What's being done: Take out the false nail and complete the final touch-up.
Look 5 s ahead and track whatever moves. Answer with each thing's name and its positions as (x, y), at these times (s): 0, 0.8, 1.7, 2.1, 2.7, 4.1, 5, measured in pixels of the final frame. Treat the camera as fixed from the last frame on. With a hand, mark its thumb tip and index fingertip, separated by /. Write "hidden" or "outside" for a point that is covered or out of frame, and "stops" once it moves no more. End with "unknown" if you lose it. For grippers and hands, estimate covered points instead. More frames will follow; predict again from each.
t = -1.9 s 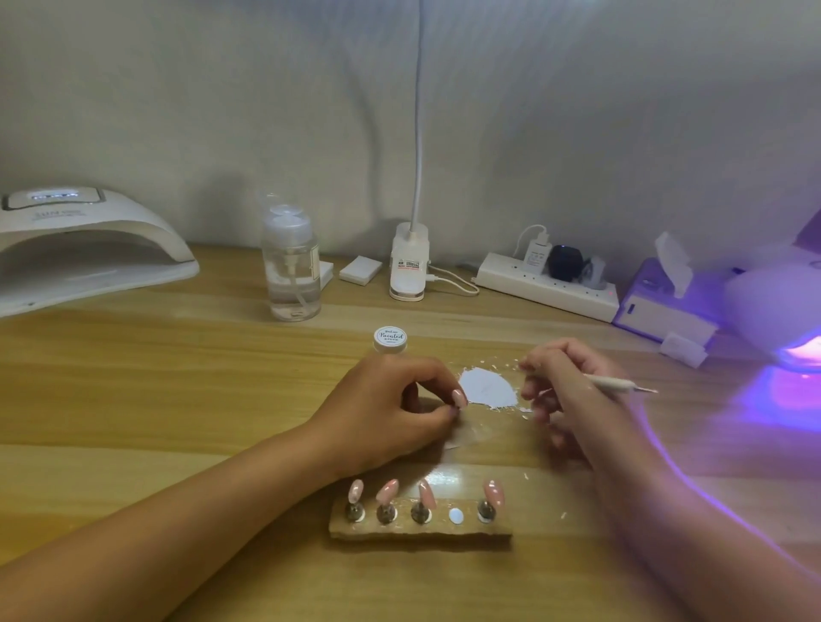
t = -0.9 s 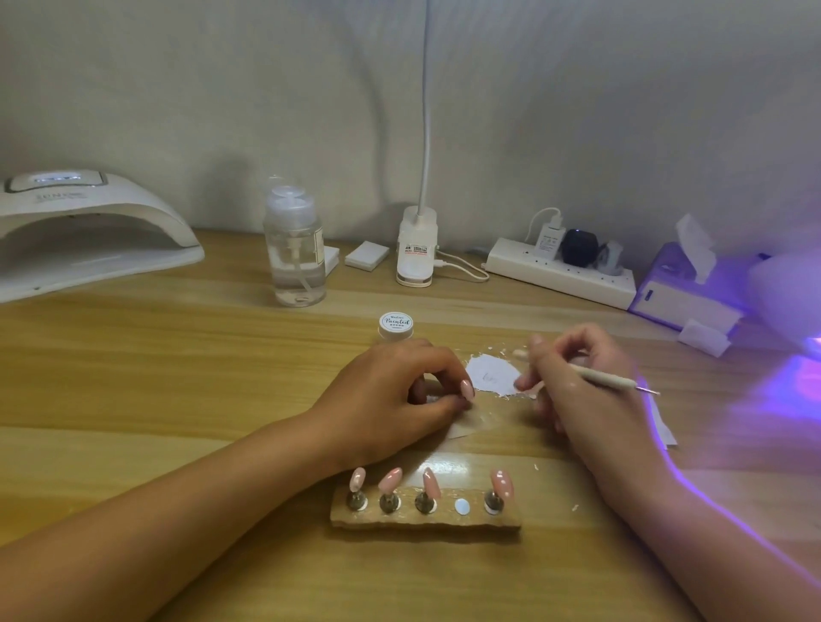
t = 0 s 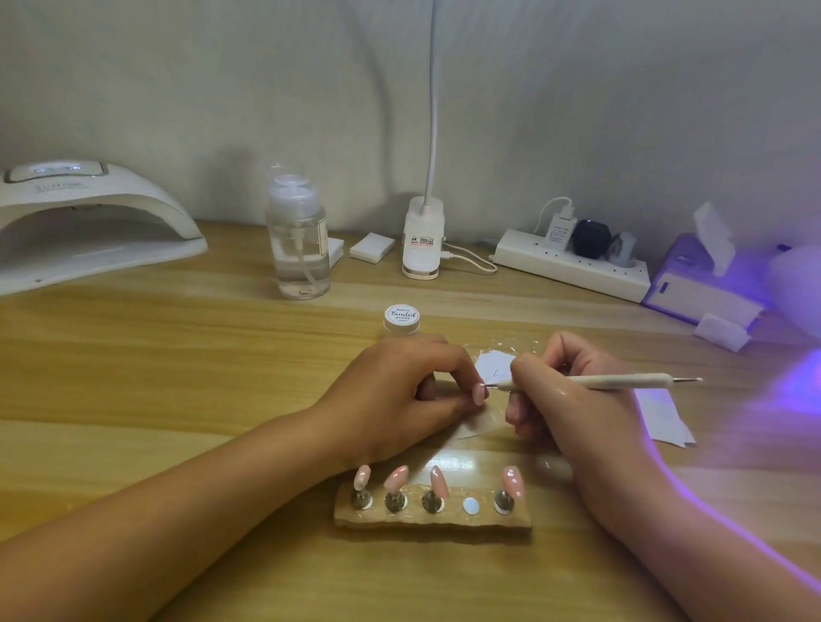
white dotting tool: (594, 382) (592, 382) (595, 373) (580, 378) (573, 383) (585, 387) (583, 386)
right hand: (508, 371)/(539, 386) (505, 369)/(535, 387) (534, 334)/(541, 347) (519, 365)/(543, 379) (523, 367)/(548, 380) (502, 373)/(533, 388) (501, 356)/(534, 386)

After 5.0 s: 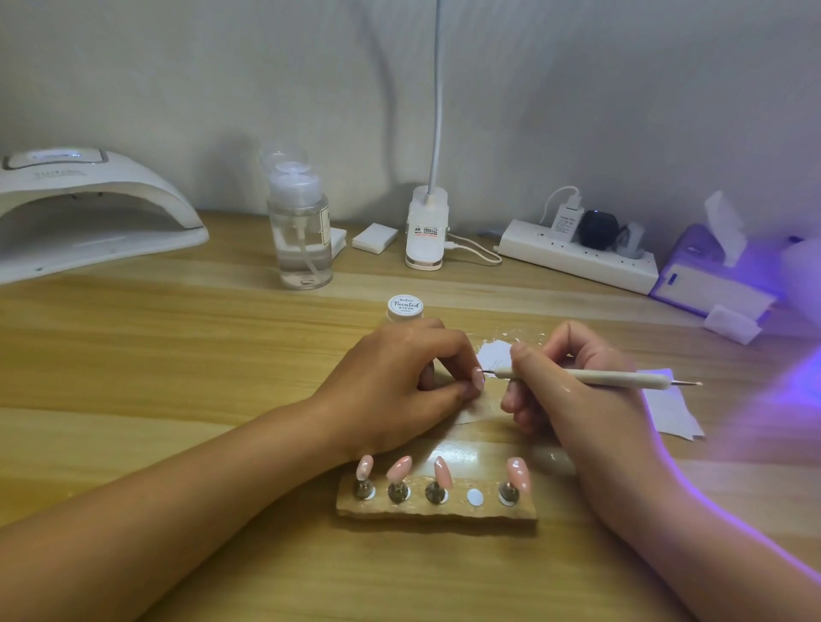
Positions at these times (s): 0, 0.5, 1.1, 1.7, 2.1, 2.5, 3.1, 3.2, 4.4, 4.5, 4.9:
white dotting tool: (591, 377) (592, 377) (614, 375) (612, 365) (616, 364) (646, 356) (598, 378) stops
right hand: (507, 347)/(541, 376) (509, 344)/(540, 372) (534, 336)/(570, 371) (543, 344)/(566, 363) (545, 316)/(570, 350) (565, 289)/(569, 322) (518, 371)/(541, 383) (517, 373)/(538, 383) (510, 365)/(539, 384) (514, 365)/(542, 383) (513, 351)/(552, 378)

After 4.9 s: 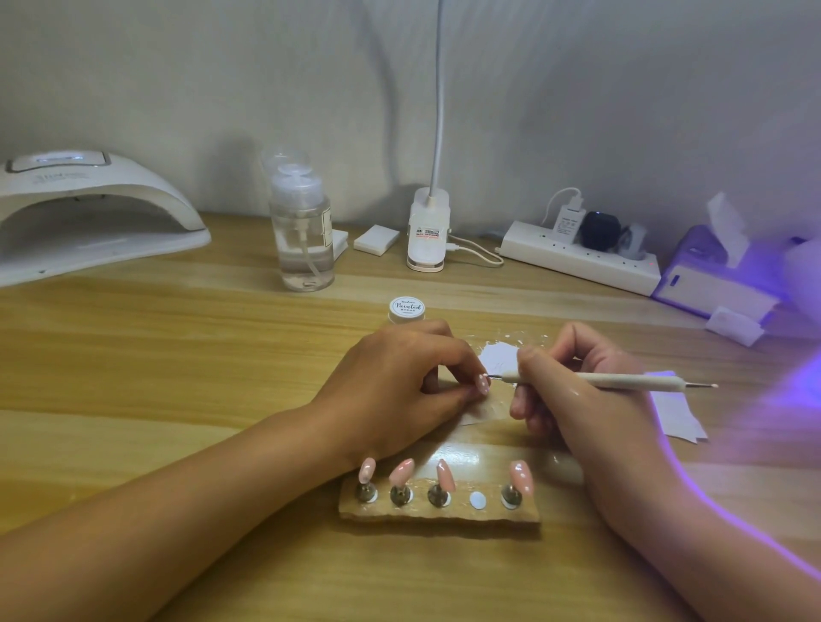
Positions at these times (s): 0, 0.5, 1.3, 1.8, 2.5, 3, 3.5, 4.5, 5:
white dotting tool: (602, 381) (596, 381) (634, 375) (630, 371) (634, 374) (632, 375) stops
pink false nail on metal holder: (482, 383) (483, 384) (482, 383) (477, 369) (499, 440) (497, 468) (484, 481) stops
left hand: (479, 392)/(484, 390) (480, 391)/(486, 388) (480, 386)/(486, 385) (474, 381)/(480, 373) (503, 466)/(514, 448) (503, 480)/(510, 468) (507, 487)/(500, 478) (465, 508)/(446, 468) (477, 497)/(458, 465)
right hand: (515, 353)/(554, 380) (512, 354)/(539, 378) (557, 318)/(584, 361) (564, 306)/(573, 350) (568, 312)/(572, 348) (563, 313)/(573, 351) (557, 315)/(569, 353) stops

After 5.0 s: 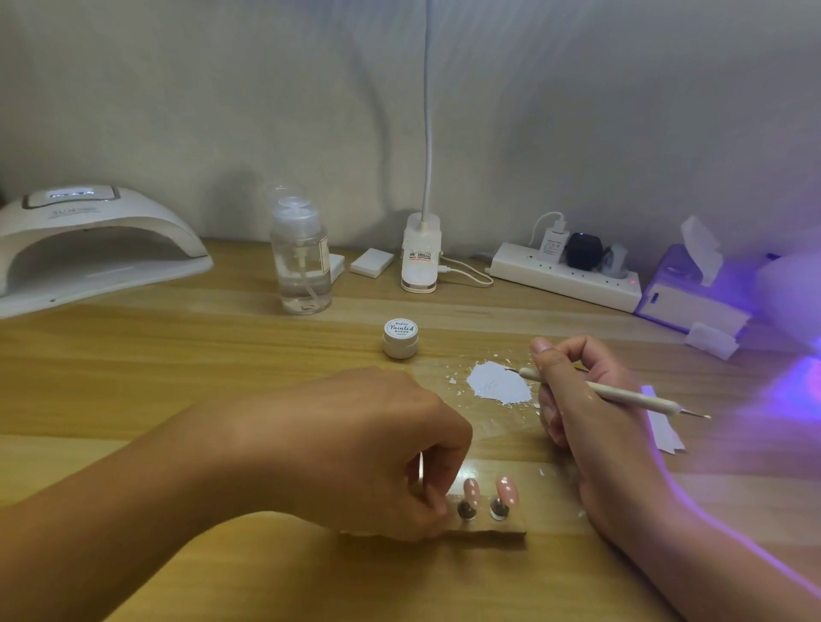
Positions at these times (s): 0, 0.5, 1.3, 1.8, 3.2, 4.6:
white dotting tool: (604, 392) (607, 390) (574, 381) (565, 381) (563, 396) (593, 389)
pink false nail on metal holder: (435, 501) (437, 431) (450, 388) (458, 398) stops
left hand: (465, 509)/(447, 478) (453, 453)/(443, 435) (462, 395)/(461, 398) (460, 411)/(468, 399) (457, 411)/(461, 406) (459, 413)/(460, 406)
right hand: (537, 336)/(553, 374) (539, 333)/(555, 360) (529, 368)/(545, 385) (520, 353)/(540, 376) (492, 371)/(519, 393) (525, 347)/(551, 378)

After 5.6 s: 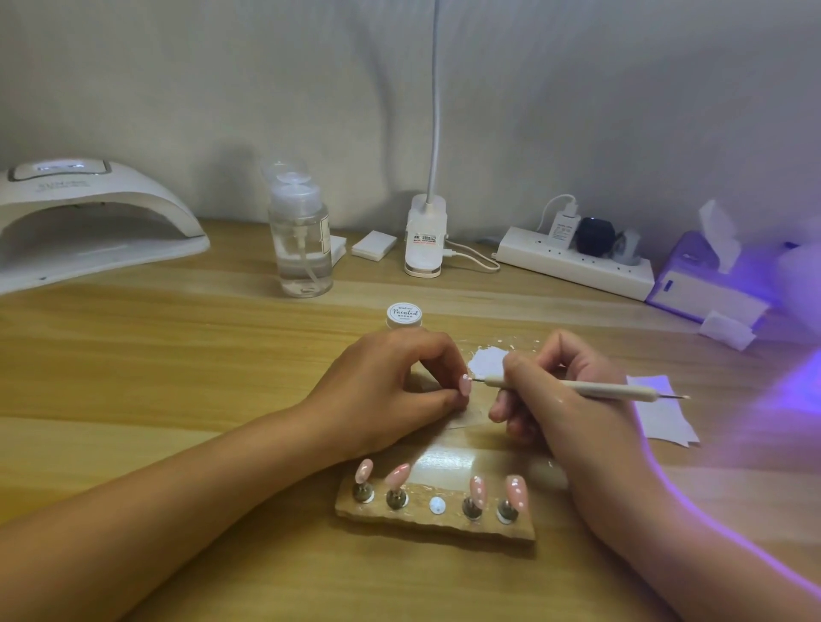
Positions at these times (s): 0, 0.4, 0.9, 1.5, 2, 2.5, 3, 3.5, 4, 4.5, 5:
white dotting tool: (579, 387) (572, 388) (574, 389) (578, 389) (596, 375) (602, 377) (576, 389) (579, 389) (592, 389) (579, 390) (583, 390)
right hand: (498, 361)/(532, 382) (494, 360)/(530, 385) (496, 359)/(528, 387) (499, 360)/(530, 387) (534, 364)/(553, 377) (524, 351)/(556, 369) (497, 371)/(528, 392) (499, 372)/(528, 390) (511, 374)/(549, 395) (503, 387)/(522, 397) (507, 384)/(530, 398)

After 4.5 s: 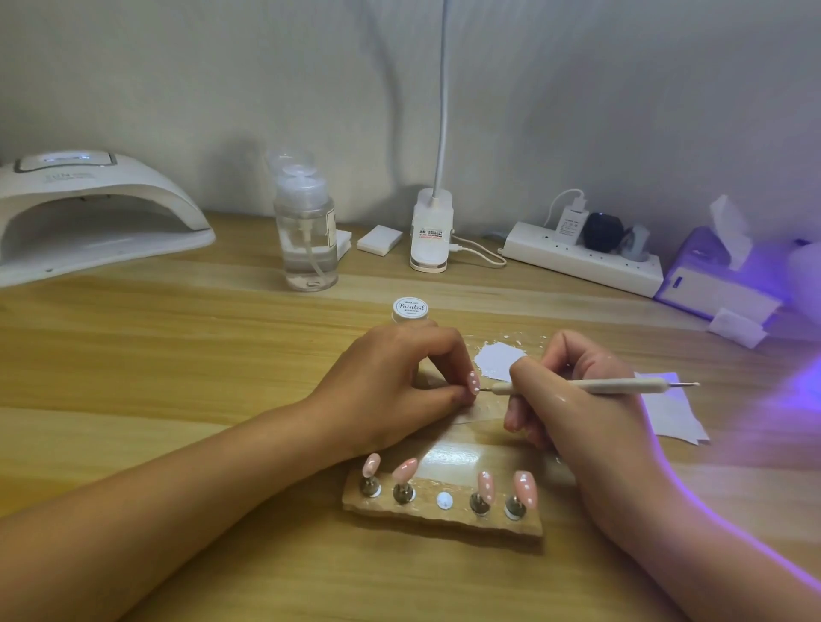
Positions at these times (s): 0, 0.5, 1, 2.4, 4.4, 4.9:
white dotting tool: (589, 386) (593, 386) (590, 387) (661, 370) (616, 379) (618, 379)
pink false nail on metal holder: (473, 383) (474, 382) (473, 383) (471, 371) (439, 483) (439, 483)
left hand: (466, 398)/(471, 391) (467, 397)/(469, 390) (468, 398)/(471, 392) (470, 386)/(473, 379) (434, 532)/(437, 450) unknown
right hand: (511, 383)/(531, 392) (515, 379)/(539, 394) (512, 382)/(534, 394) (590, 328)/(620, 353) (542, 333)/(563, 365) (544, 332)/(563, 365)

